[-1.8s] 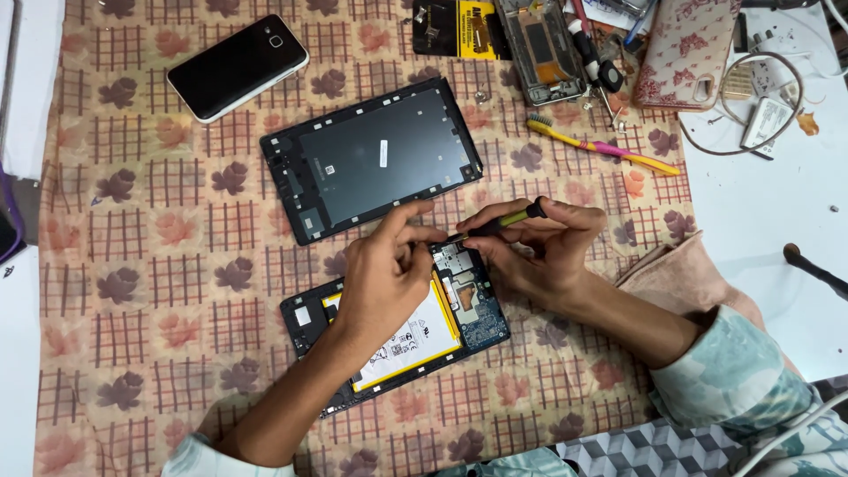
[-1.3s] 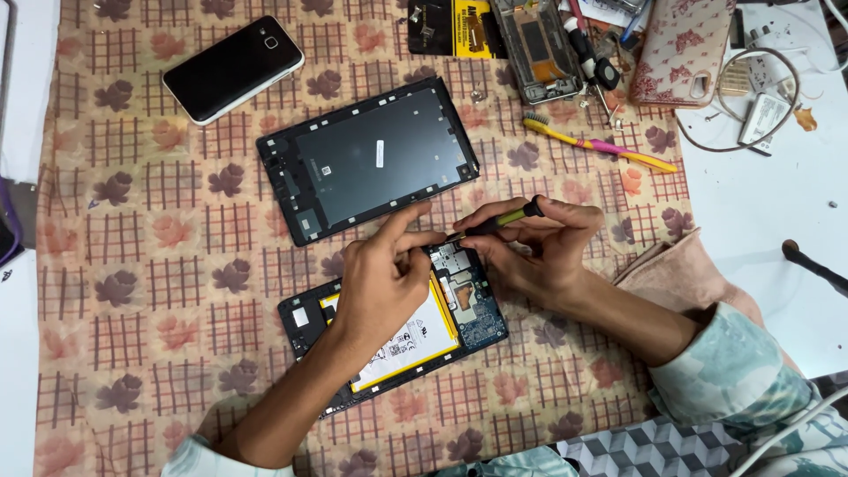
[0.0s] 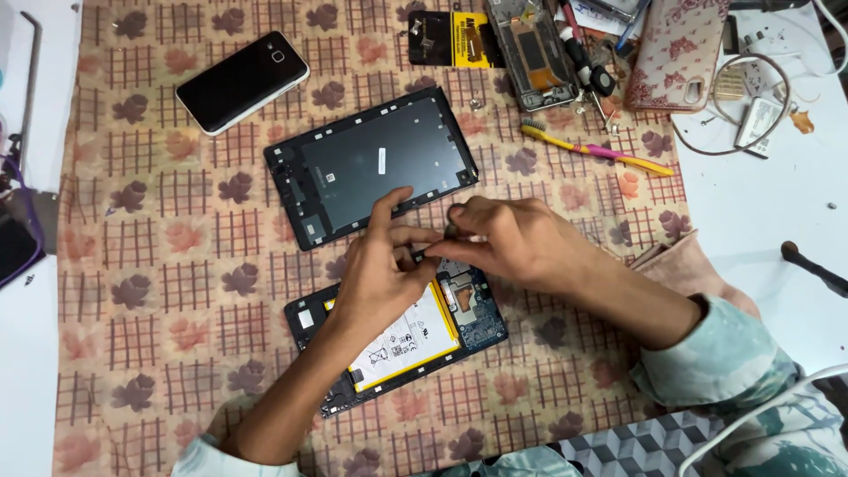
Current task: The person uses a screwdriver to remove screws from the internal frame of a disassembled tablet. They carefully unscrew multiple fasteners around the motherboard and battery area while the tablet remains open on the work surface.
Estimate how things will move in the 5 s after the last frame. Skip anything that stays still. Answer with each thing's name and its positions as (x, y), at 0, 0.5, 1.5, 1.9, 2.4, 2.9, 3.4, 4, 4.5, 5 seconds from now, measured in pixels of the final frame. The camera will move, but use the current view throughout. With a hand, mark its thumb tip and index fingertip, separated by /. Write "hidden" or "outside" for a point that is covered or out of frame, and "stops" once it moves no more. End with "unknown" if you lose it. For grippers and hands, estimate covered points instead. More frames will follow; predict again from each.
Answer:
black and green precision screwdriver: (453, 231) (448, 233) (455, 223) (444, 232) (456, 228) (447, 224) (436, 231) (443, 222) (443, 225) (495, 182)
left hand: (430, 264)/(406, 190) (431, 261)/(405, 191) (432, 261)/(409, 188) (432, 261)/(406, 189) (433, 262)/(410, 189) (435, 260)/(408, 187) (429, 259)/(402, 183) (369, 205)/(378, 189) (358, 218)/(374, 199) (431, 256)/(421, 247)
right hand: (440, 253)/(481, 220) (456, 248)/(473, 217) (455, 246)/(482, 193) (451, 253)/(469, 221) (451, 255)/(466, 203) (450, 238)/(470, 206) (448, 253)/(471, 221) (453, 252)/(449, 205) (446, 251)/(457, 207) (490, 192)/(513, 150)

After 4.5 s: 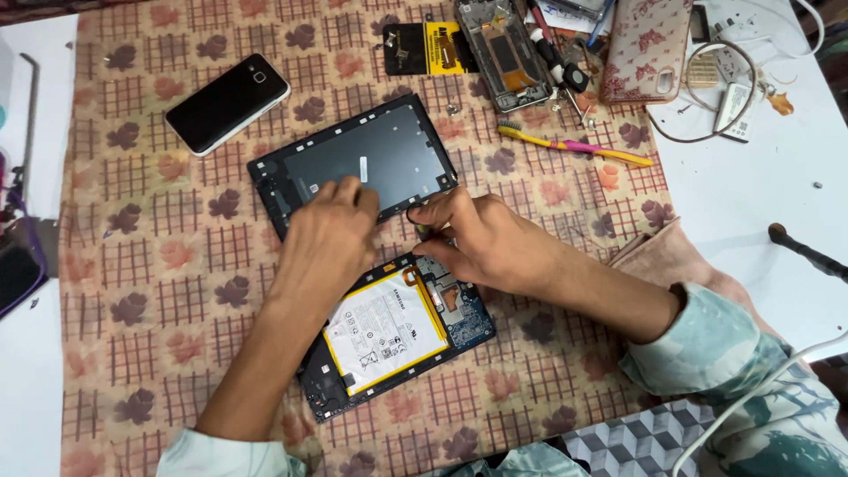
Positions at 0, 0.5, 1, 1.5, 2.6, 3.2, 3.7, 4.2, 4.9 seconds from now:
black and green precision screwdriver: (423, 229) (471, 185) (447, 256) (445, 272) (421, 278) (469, 230) (476, 205) (453, 208) (444, 217)
left hand: (343, 227)/(358, 208) (414, 261)/(404, 252) (385, 236)/(383, 233) (379, 230)/(381, 224) (380, 226)/(370, 225) (396, 238)/(385, 231) (400, 232)/(402, 216) (400, 248)/(397, 231) (424, 277)/(410, 241)
right hand: (427, 255)/(434, 211) (467, 195)/(485, 153) (480, 255)/(482, 259) (455, 269)/(514, 297) (435, 311)/(444, 306) (446, 247)/(505, 215) (451, 232)/(518, 174) (449, 229)/(474, 169) (444, 242)/(453, 178)

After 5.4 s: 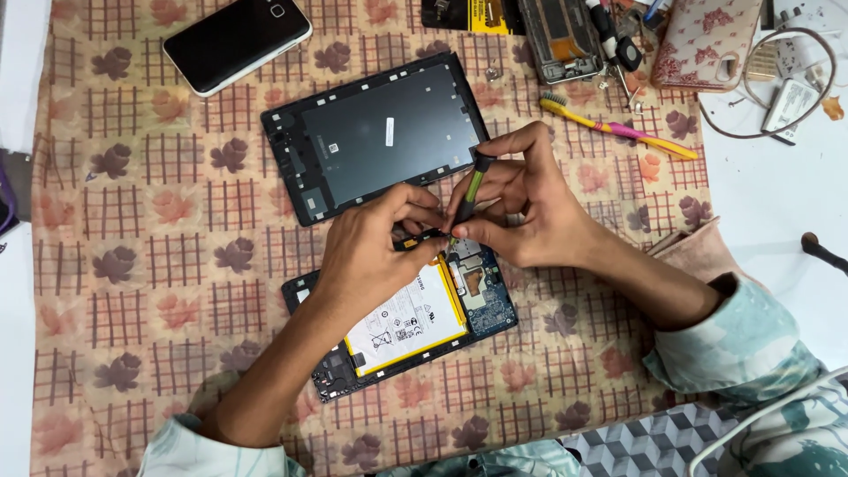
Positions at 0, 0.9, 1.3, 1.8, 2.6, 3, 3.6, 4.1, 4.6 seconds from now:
black and green precision screwdriver: (469, 196) (477, 193) (477, 191) (475, 194) (476, 197) (477, 197) (504, 163) (503, 165) (486, 188)
left hand: (440, 246)/(432, 210) (445, 247)/(435, 215) (443, 246)/(437, 215) (446, 248)/(439, 218) (443, 248)/(441, 230) (441, 250)/(438, 235) (447, 268)/(450, 258) (444, 266)/(446, 263) (437, 250)/(450, 241)
right hand: (464, 224)/(484, 156) (470, 220)/(495, 156) (472, 224)/(493, 153) (470, 224)/(492, 158) (471, 223)/(493, 158) (471, 224)/(494, 159) (493, 191)/(528, 110) (491, 194)/(530, 114) (487, 214)/(505, 135)

